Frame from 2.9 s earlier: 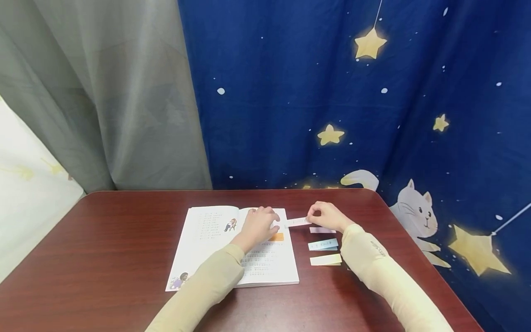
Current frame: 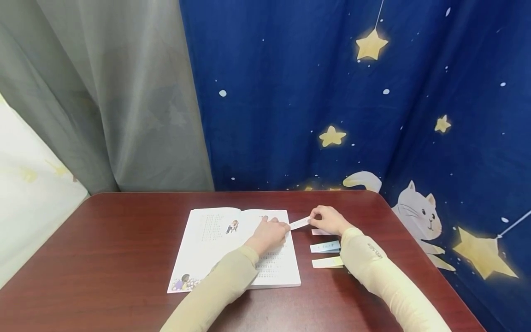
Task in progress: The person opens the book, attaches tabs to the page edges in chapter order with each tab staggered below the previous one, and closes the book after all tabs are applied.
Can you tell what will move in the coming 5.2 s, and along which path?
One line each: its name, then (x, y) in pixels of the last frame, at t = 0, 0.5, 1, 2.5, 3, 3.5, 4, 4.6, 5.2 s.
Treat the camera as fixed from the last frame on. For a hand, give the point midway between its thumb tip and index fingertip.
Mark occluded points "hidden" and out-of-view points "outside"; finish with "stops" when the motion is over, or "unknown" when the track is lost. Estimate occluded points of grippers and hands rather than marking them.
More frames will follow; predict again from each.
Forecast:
pink paper tab: (300, 223) (300, 223) (301, 223) (301, 223) (301, 223) (301, 223) (299, 227) (293, 217) (212, 182)
left hand: (281, 235) (282, 234) (270, 230) (250, 281) (248, 278) (246, 273) (243, 271) (239, 259) (216, 251)
right hand: (306, 222) (308, 222) (310, 216) (283, 278) (283, 281) (284, 280) stops

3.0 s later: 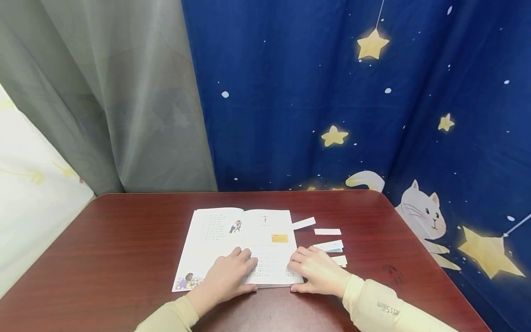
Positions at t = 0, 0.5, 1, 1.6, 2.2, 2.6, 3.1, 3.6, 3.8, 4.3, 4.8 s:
pink paper tab: (304, 223) (304, 223) (302, 226) (295, 217) (214, 183) (189, 222) (187, 224) (182, 224) stops
left hand: (251, 278) (249, 273) (246, 271) (242, 258) (220, 250) (220, 256) (256, 272) (257, 278) (257, 278) (257, 275) (255, 273)

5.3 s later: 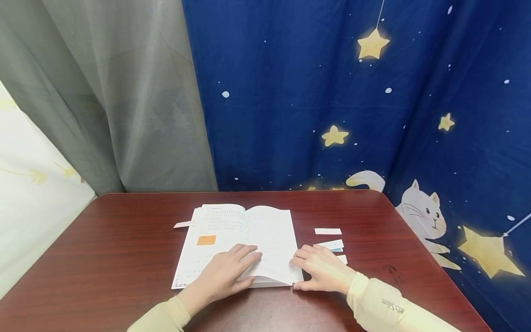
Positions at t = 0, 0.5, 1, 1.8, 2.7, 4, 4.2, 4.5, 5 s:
left hand: (253, 268) (238, 253) (222, 247) (243, 266) (257, 271) (226, 251) (217, 248) (220, 255) (249, 272)

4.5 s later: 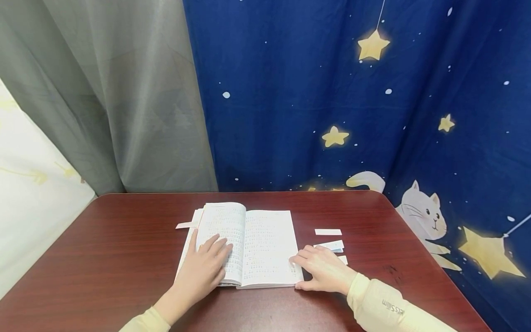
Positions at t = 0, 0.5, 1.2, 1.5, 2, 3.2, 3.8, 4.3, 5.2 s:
left hand: (221, 255) (249, 273) (261, 278) (261, 277) (259, 274) (237, 253) (219, 247) (213, 264) (206, 269)
right hand: (289, 276) (289, 275) (289, 274) (289, 274) (289, 274) (288, 273) (287, 272) (282, 265) (243, 231)

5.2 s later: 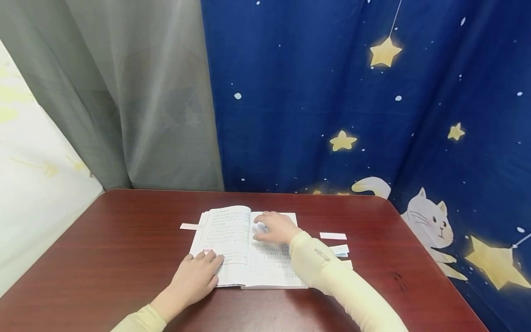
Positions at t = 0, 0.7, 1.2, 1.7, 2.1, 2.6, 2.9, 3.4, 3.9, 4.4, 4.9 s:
left hand: (212, 267) (212, 264) (215, 265) (216, 270) (216, 270) (216, 271) (217, 270) (217, 270) (217, 269) (217, 267) (259, 240)
right hand: (249, 231) (239, 237) (237, 239) (237, 247) (237, 255) (236, 262) (237, 264) (237, 274) (237, 274) (245, 269) (306, 244)

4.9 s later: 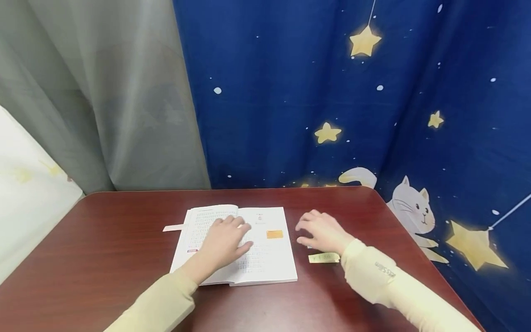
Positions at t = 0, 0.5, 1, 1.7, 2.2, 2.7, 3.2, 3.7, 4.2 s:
blue paper tab: (321, 242) (321, 242) (322, 243) (323, 244) (322, 244) (311, 237) (300, 240) (299, 244) (296, 244)
left hand: (245, 237) (296, 237) (304, 242) (305, 242) (305, 239) (292, 236) (282, 242) (279, 245) (277, 246)
right hand: (293, 238) (324, 239) (324, 244) (325, 247) (326, 245) (317, 237) (306, 239) (303, 242) (299, 241)

